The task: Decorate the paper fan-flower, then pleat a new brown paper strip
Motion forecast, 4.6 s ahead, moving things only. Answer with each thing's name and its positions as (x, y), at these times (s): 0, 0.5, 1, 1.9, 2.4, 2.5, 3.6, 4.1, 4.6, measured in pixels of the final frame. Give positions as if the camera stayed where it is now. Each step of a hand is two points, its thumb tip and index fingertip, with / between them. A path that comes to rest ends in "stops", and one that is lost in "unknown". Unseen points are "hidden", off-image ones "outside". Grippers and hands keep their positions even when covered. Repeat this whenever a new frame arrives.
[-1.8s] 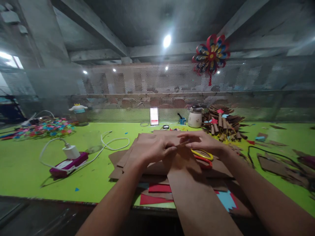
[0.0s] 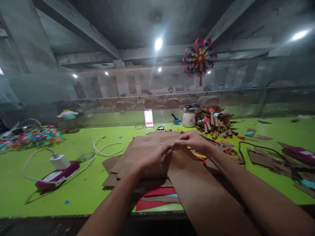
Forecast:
long brown paper strip: (201, 195) (202, 193) (205, 192) (189, 193) (189, 193) (189, 193) (190, 191) (184, 189) (183, 186)
left hand: (171, 152)/(174, 150) (173, 151)/(170, 156) (175, 155)/(173, 152) (174, 151)/(173, 155) (176, 154)/(174, 161) (176, 154)/(174, 161) (167, 146)/(164, 155) (163, 145)/(158, 154) (164, 143)/(161, 151)
right hand: (177, 144)/(176, 146) (179, 140)/(179, 143) (180, 136)/(180, 140) (176, 148)/(176, 151) (175, 152)/(176, 158) (176, 151)/(176, 158) (180, 142)/(182, 147) (181, 140)/(184, 145) (181, 139)/(183, 143)

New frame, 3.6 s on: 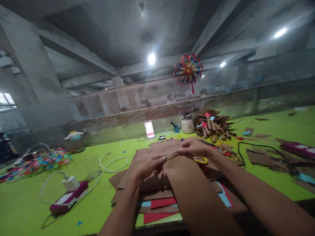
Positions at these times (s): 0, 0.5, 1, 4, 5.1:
long brown paper strip: (194, 199) (188, 197) (187, 194) (179, 235) (178, 220)
left hand: (167, 157)/(166, 166) (164, 156)/(160, 165) (165, 154)/(163, 162) (161, 172)/(161, 175) (164, 169)/(162, 172)
right hand: (179, 152)/(183, 156) (179, 149)/(184, 154) (179, 148)/(182, 152) (177, 169)/(177, 169) (174, 171)/(174, 171)

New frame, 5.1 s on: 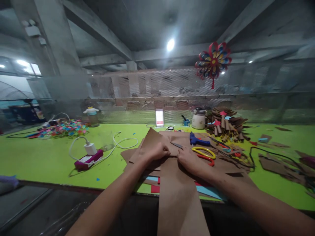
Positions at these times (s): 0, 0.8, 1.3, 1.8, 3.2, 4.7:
long brown paper strip: (178, 196) (179, 194) (177, 191) (177, 191) (182, 188) (193, 187)
right hand: (181, 157)/(179, 157) (180, 152)/(177, 153) (179, 154)/(177, 154) (177, 150)/(185, 157) (178, 153)/(184, 159) (184, 145)/(186, 148)

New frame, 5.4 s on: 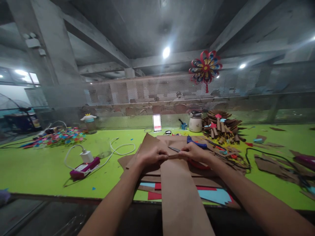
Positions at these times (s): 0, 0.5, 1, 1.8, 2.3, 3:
long brown paper strip: (181, 196) (182, 196) (189, 194) (194, 194) (200, 195) (205, 191)
left hand: (169, 158)/(167, 162) (173, 156)/(175, 159) (171, 155)/(172, 157) (175, 155)/(176, 159) (173, 155)/(175, 158) (173, 152)/(174, 156)
right hand: (178, 154)/(184, 159) (176, 155)/(178, 160) (179, 150)/(180, 154) (180, 151)/(181, 155) (181, 148)/(183, 151) (185, 145)/(178, 138)

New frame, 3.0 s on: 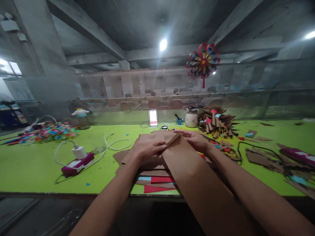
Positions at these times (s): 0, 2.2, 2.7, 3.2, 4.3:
long brown paper strip: (199, 184) (178, 207) (181, 204) (177, 199) (177, 197)
left hand: (169, 146)/(170, 151) (165, 157)/(164, 160) (167, 152)/(165, 156) unknown
right hand: (181, 140)/(174, 133) (180, 157)/(179, 159) (178, 154)/(178, 156) (175, 150)/(174, 151) (173, 149)/(174, 154)

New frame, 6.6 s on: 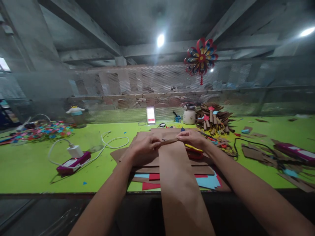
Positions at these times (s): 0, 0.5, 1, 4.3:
long brown paper strip: (180, 185) (176, 181) (156, 180) (172, 181)
left hand: (163, 144)/(160, 149) (168, 143)/(172, 143) (158, 132)/(162, 136) unknown
right hand: (179, 140)/(176, 140) (175, 145)/(167, 141) (171, 144)/(171, 147) (169, 147)/(174, 153)

